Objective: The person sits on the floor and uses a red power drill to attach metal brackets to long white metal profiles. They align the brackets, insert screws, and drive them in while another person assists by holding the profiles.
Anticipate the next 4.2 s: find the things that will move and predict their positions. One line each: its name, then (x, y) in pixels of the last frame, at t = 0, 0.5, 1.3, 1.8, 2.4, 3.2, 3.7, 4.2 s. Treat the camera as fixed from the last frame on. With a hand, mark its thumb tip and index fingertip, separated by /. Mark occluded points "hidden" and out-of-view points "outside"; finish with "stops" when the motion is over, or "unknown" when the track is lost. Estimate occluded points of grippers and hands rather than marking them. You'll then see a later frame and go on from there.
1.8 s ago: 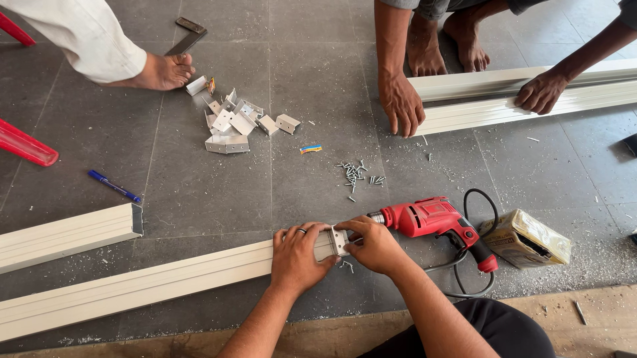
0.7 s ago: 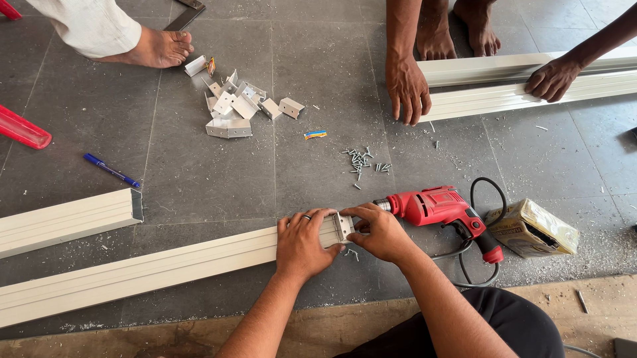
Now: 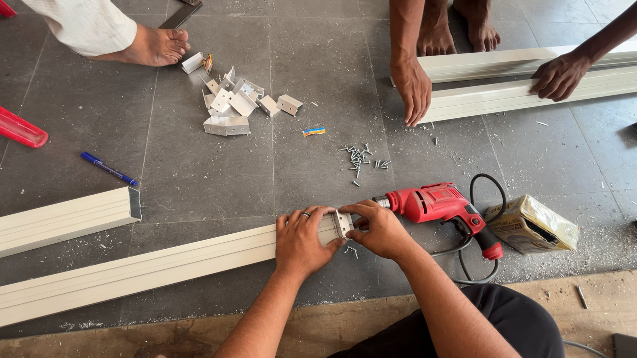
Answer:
red corded power drill: (444, 205) (444, 205) (444, 205) (446, 200) (470, 200) stops
right hand: (348, 238)/(340, 210) (352, 234)/(344, 206) (362, 179)/(362, 173) (361, 204)/(362, 193) (374, 174)/(374, 170) (365, 186)/(364, 180) stops

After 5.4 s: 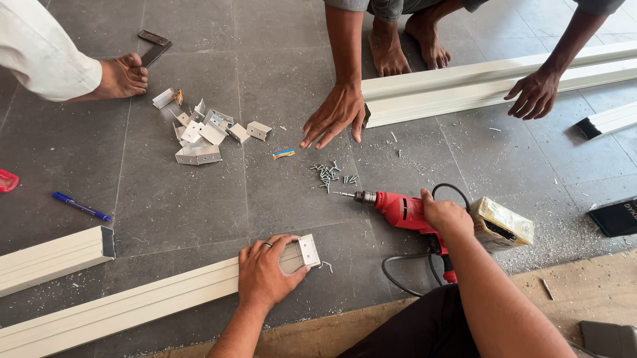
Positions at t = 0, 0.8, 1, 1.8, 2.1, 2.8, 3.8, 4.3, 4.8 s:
red corded power drill: (415, 216) (396, 182) (426, 170) (545, 203) (474, 174) (416, 212) (345, 224) (306, 228) (305, 233)
small silver screw: (339, 193) hidden hidden hidden hidden (318, 233) hidden hidden hidden
right hand: (424, 190)/(446, 208) (411, 173)/(393, 202) (426, 174)/(394, 178) (589, 237)/(537, 194) (505, 213)/(471, 181) (431, 233)/(442, 197) (357, 249)/(338, 206) (337, 252)/(321, 214) (332, 260)/(319, 214)

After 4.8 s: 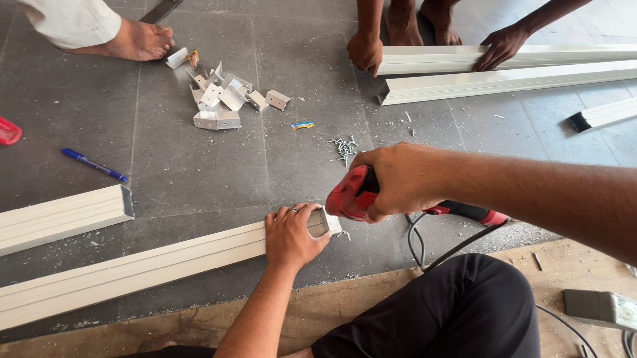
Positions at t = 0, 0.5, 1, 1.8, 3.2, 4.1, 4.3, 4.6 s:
red corded power drill: (362, 193) (359, 197) (359, 197) (417, 182) (395, 201) (398, 198) (398, 199) (415, 212)
left hand: (329, 237)/(316, 207) (330, 236)/(317, 207) (329, 238)/(315, 207) (324, 241)/(316, 202) (320, 231)/(314, 208) (319, 231)/(312, 209) (319, 232)/(310, 204) (318, 244)/(308, 200)
right hand: (378, 223)/(358, 181) (376, 224)/(356, 184) (380, 226)/(354, 187) (404, 192)/(402, 173) (405, 197)/(390, 196) (407, 195)/(390, 194) (407, 195)/(390, 192) (422, 221)/(413, 209)

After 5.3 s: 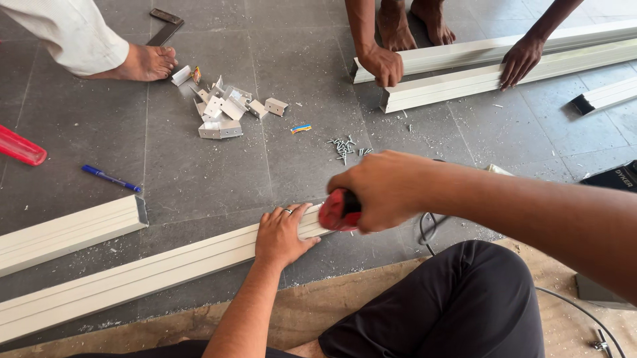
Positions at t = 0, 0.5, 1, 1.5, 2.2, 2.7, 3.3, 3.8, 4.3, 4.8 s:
red corded power drill: (343, 210) (328, 210) (405, 166) (410, 167) (407, 167) (376, 190) (378, 195) (422, 176) (388, 179) (365, 186)
small silver screw: hidden hidden hidden hidden hidden (284, 170) (279, 184) hidden hidden hidden
left hand: (319, 242)/(306, 202) (318, 242)/(304, 203) (321, 243)/(305, 200) (318, 181)/(314, 174) (325, 145)/(322, 145) (274, 165)/(279, 166) (275, 179)/(279, 183) (325, 224)/(333, 203) (326, 231)/(329, 208) (335, 229)/(328, 191)
right hand: (365, 229)/(334, 196) (358, 228)/(325, 201) (413, 173)/(402, 159) (422, 163)/(406, 164) (418, 165)/(402, 169) (385, 195)/(373, 189) (388, 209)/(373, 182) (419, 197)/(404, 161) (390, 207)/(374, 171) (378, 213)/(363, 176)

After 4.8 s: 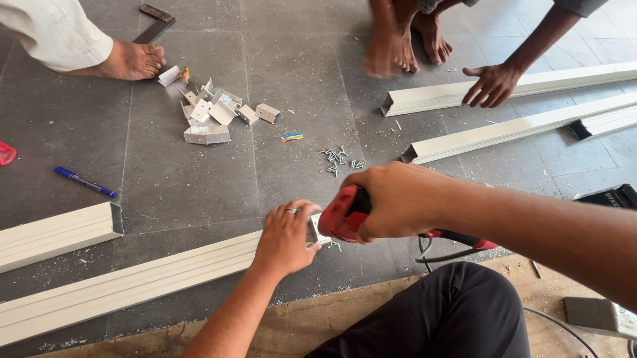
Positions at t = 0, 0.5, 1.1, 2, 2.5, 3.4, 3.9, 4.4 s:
red corded power drill: (350, 213) (337, 214) (333, 222) (324, 215) (312, 218) (315, 205) (299, 211) (315, 211)
left hand: (319, 248)/(313, 209) (318, 247)/(305, 215) (316, 247)/(303, 215) (318, 246)/(305, 214) (317, 242)/(302, 213) (314, 240)/(300, 210) (312, 241)/(300, 218) (311, 240)/(299, 209)
right hand: (363, 244)/(349, 201) (358, 238)/(331, 199) (367, 237)/(325, 206) (348, 231)/(346, 209) (334, 237)/(333, 210) (344, 227)/(331, 199) (329, 228)/(327, 206) (331, 228)/(333, 204)

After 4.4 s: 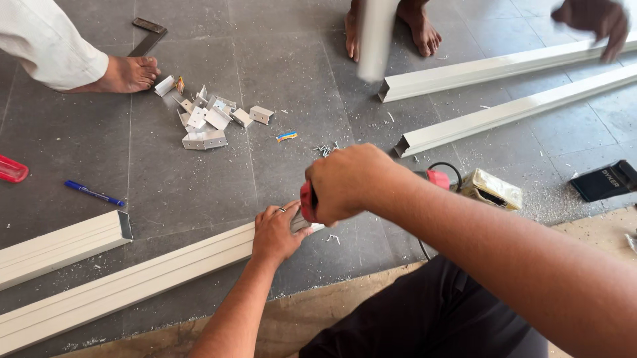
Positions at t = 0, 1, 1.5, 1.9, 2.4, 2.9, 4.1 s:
red corded power drill: (310, 201) (340, 203) (321, 206) (342, 194) (349, 194) (331, 197) (329, 193)
right hand: (326, 215)/(327, 194) (323, 210)/(335, 206) (327, 217)/(340, 211) (335, 213)/(332, 195) (341, 205)/(343, 198) (351, 225)/(334, 190) (348, 206)/(334, 182)

